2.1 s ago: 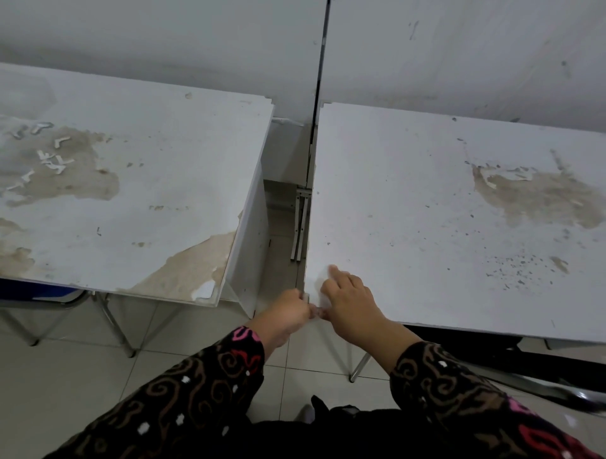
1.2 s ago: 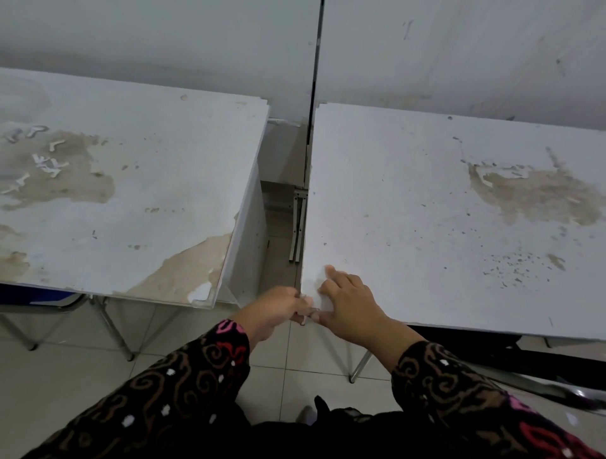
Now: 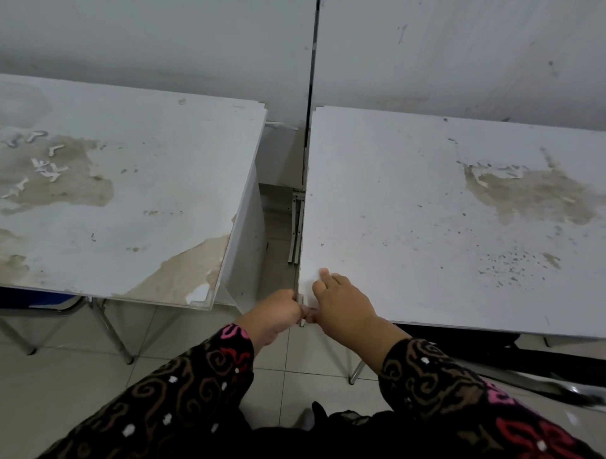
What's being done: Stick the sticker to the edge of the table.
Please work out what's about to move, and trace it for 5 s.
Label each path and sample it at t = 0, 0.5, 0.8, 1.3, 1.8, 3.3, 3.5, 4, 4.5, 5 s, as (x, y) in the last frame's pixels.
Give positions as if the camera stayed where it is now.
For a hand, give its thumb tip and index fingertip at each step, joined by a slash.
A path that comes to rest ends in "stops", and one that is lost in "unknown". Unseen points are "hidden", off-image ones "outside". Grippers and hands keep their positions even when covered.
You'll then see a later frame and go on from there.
left hand: (308, 311)/(309, 308) (311, 309)/(312, 308) (309, 310)/(310, 310) (298, 292)/(303, 305) (312, 314)/(310, 306) (302, 295)/(303, 307) (302, 292)/(302, 306) (303, 290)/(305, 303) (311, 309)/(309, 307) (298, 294)/(302, 305)
right hand: (306, 310)/(315, 281) (316, 306)/(319, 283) (313, 303)/(315, 277) (304, 306)/(316, 280) (305, 309)/(316, 285) (303, 308)/(312, 284) (299, 309)/(314, 282) (299, 308)/(311, 284) (313, 315)/(315, 295) (305, 303)/(314, 284)

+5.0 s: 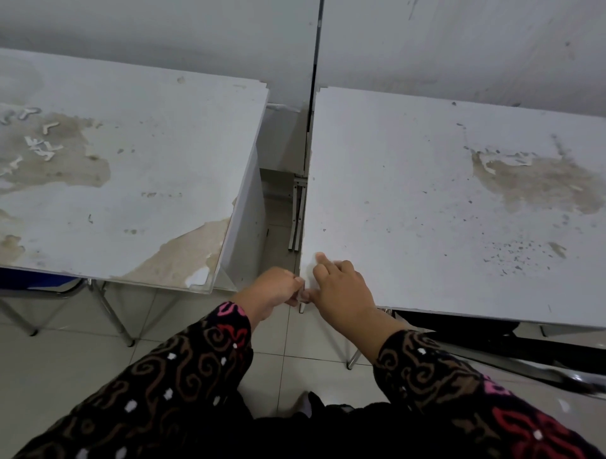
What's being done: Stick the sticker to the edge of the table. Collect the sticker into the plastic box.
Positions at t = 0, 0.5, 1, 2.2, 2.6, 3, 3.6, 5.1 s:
bunch of white backing paper scraps: (42, 148) (42, 148) (42, 148) (42, 148) (42, 148) (42, 148) (42, 148) outside
left hand: (299, 279)/(303, 290) (301, 279)/(305, 293) (302, 278)/(304, 293) (303, 263)/(288, 246) (174, 221)/(175, 210) outside/(17, 216) outside outside
right hand: (306, 288)/(316, 269) (304, 285)/(317, 267) (308, 287)/(319, 272) (302, 269)/(305, 265) (180, 227)/(190, 205) (18, 226)/(33, 199) outside/(12, 175) outside

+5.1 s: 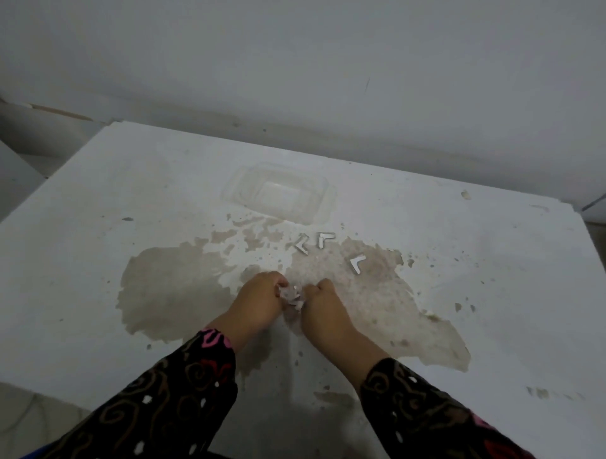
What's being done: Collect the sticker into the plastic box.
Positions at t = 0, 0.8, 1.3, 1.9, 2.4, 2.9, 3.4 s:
white L-shaped corner sticker: (301, 245) (301, 238) (302, 242) (288, 208) (284, 202) stops
white L-shaped corner sticker: (325, 238) (325, 238) (325, 238) (295, 211) (296, 205) stops
white L-shaped corner sticker: (357, 263) (354, 252) (336, 262) (319, 241) (297, 203) (308, 213) (308, 213)
left hand: (280, 297)/(286, 281) (302, 241)/(291, 227) (302, 244)/(299, 243) (294, 206)/(291, 203) (250, 192)/(244, 175) (247, 207)/(243, 186) (260, 200)/(246, 186)
right hand: (307, 303)/(303, 297) (361, 260)/(356, 254) (328, 250)/(337, 253) (314, 227)/(330, 225) (297, 184)/(302, 182) (325, 212)/(330, 190) (322, 212)/(332, 191)

